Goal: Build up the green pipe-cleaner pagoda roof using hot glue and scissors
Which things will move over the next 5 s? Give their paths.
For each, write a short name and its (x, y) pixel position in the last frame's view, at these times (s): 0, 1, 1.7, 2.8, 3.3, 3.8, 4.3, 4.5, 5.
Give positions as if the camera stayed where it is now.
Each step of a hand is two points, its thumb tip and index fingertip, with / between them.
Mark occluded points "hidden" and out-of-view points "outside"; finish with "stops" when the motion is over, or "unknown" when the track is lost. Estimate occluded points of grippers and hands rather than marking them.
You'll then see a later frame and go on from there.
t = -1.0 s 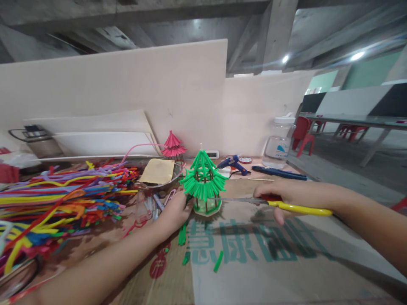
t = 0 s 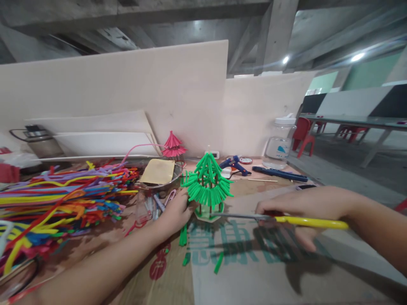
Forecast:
yellow and red scissors: (282, 219) (278, 197) (277, 197) (273, 213) (277, 206) (276, 203) (275, 198) stops
left hand: (196, 202)/(197, 203) (193, 202)/(199, 198) (194, 201)/(202, 199) (202, 205)/(200, 197) (195, 201)/(198, 196) (195, 199)/(197, 198) (194, 207)/(200, 197) (197, 207)/(195, 200) (206, 210)/(202, 202)
right hand: (289, 242)/(273, 228) (276, 213)/(263, 204) (276, 211)/(271, 205) (282, 218)/(275, 215) (276, 214)/(271, 210) (275, 209)/(270, 207) unknown

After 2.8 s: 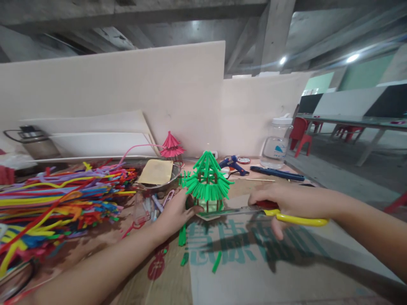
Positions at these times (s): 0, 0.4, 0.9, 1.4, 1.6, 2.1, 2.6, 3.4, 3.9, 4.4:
yellow and red scissors: (270, 213) (273, 206) (273, 203) (272, 197) (271, 196) (270, 196) (272, 195) (270, 196) (269, 170) (256, 194)
left hand: (201, 205)/(198, 197) (194, 201)/(197, 196) (193, 200)/(196, 198) (192, 207)/(198, 198) (195, 207)/(193, 200) (204, 210)/(200, 203) (201, 207)/(199, 201) (202, 207)/(199, 203) (190, 196)/(193, 199) (188, 207)/(187, 200)
right hand: (279, 217)/(272, 215) (273, 213)/(268, 210) (272, 208)/(267, 207) unknown

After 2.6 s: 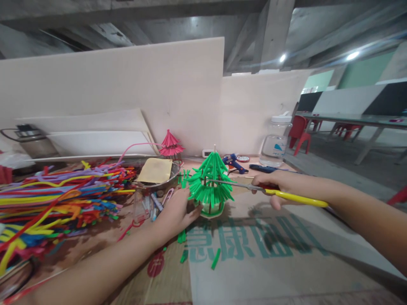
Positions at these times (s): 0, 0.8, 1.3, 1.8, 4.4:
yellow and red scissors: (271, 192) (269, 194) (267, 168) (255, 191) (258, 193)
left hand: (201, 205)/(198, 199) (201, 205)/(198, 201) (189, 195)/(192, 197) (187, 205)/(186, 198) outside
right hand: (262, 205)/(258, 197) (258, 205)/(268, 199) (256, 174)/(257, 169) (258, 191)/(252, 186) (260, 193)/(257, 190)

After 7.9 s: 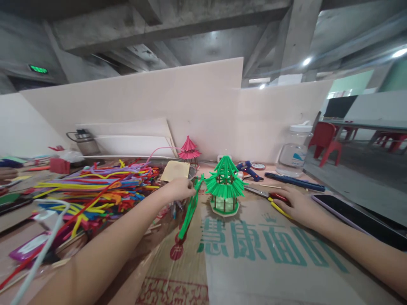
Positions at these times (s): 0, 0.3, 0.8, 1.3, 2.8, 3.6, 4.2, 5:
yellow and red scissors: (270, 198) (270, 199) (269, 198) (270, 198) (269, 199) (284, 200) stops
long green pipe cleaner: (189, 213) (186, 214) (181, 157) (166, 92) (186, 226) stops
medium green pipe cleaner: hidden hidden hidden hidden hidden (261, 157) (265, 167) (243, 161)
left hand: (195, 193)/(189, 199) (192, 201)/(186, 203) (182, 150)/(182, 160) (173, 133)/(171, 141) (217, 164)/(217, 162) (257, 167)/(247, 182) (233, 177)/(238, 179) (230, 165)/(233, 164)
right hand: (272, 199)/(269, 196) (272, 200)/(269, 195) (272, 199)/(268, 195) (272, 199)/(268, 194) (270, 198)/(267, 195) (268, 156)/(251, 147) (299, 140)/(290, 151) (263, 165)/(256, 167)

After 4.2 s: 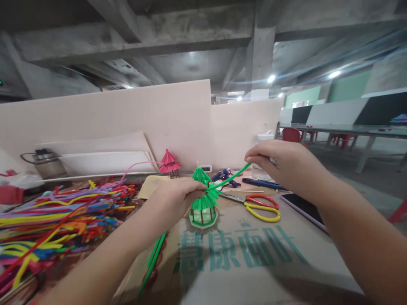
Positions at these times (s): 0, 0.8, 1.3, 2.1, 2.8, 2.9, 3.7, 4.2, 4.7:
medium green pipe cleaner: (229, 179) (209, 175) (209, 164) (204, 192) (207, 190) (206, 190) (220, 173) (234, 192) (235, 160)
left hand: (202, 191)/(209, 192) (197, 180)/(201, 178) (181, 169)/(186, 169) (187, 191)/(174, 198) (189, 192)/(178, 199) (189, 192)/(178, 198) (220, 195)/(219, 210) (235, 215)/(234, 228) (196, 179)/(198, 182)
right hand: (251, 154)/(248, 162) (226, 178)/(222, 179) (238, 163)/(233, 168) (227, 191)/(227, 194) (226, 185)/(224, 185) (227, 184)/(224, 185) (240, 162)/(234, 155) (225, 197)/(222, 196) (243, 152)/(234, 160)

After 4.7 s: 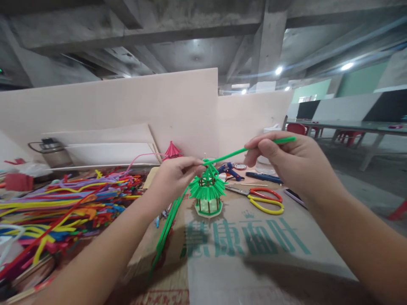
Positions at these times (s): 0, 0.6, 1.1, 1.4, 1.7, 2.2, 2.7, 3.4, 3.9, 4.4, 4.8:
green pipe-cleaner pagoda: (207, 188) (207, 188) (207, 188) (207, 188) (210, 186) (213, 179) (214, 175) stops
medium green pipe cleaner: (245, 151) (234, 158) (234, 167) (265, 159) (299, 167) (316, 168) (282, 177) (229, 177) (226, 177) (237, 182) (238, 181)
left hand: (204, 169)/(205, 173) (196, 165)/(196, 168) (198, 166)/(197, 169) (198, 166)/(197, 163) (203, 157)/(203, 155) (210, 147)/(209, 152) (210, 150)/(207, 147) (236, 180)/(232, 190) (231, 192)/(228, 207) (234, 195)/(231, 210) (230, 204)/(224, 219)
right hand: (255, 141)/(244, 150) (273, 137)/(253, 162) (270, 143)/(266, 179) (294, 118)/(280, 148) (316, 106)/(306, 144) (311, 106)/(301, 141) (271, 121)/(261, 143) (231, 157)/(223, 158) (231, 164)/(228, 173) (251, 142)/(246, 145) (258, 135)/(254, 147)

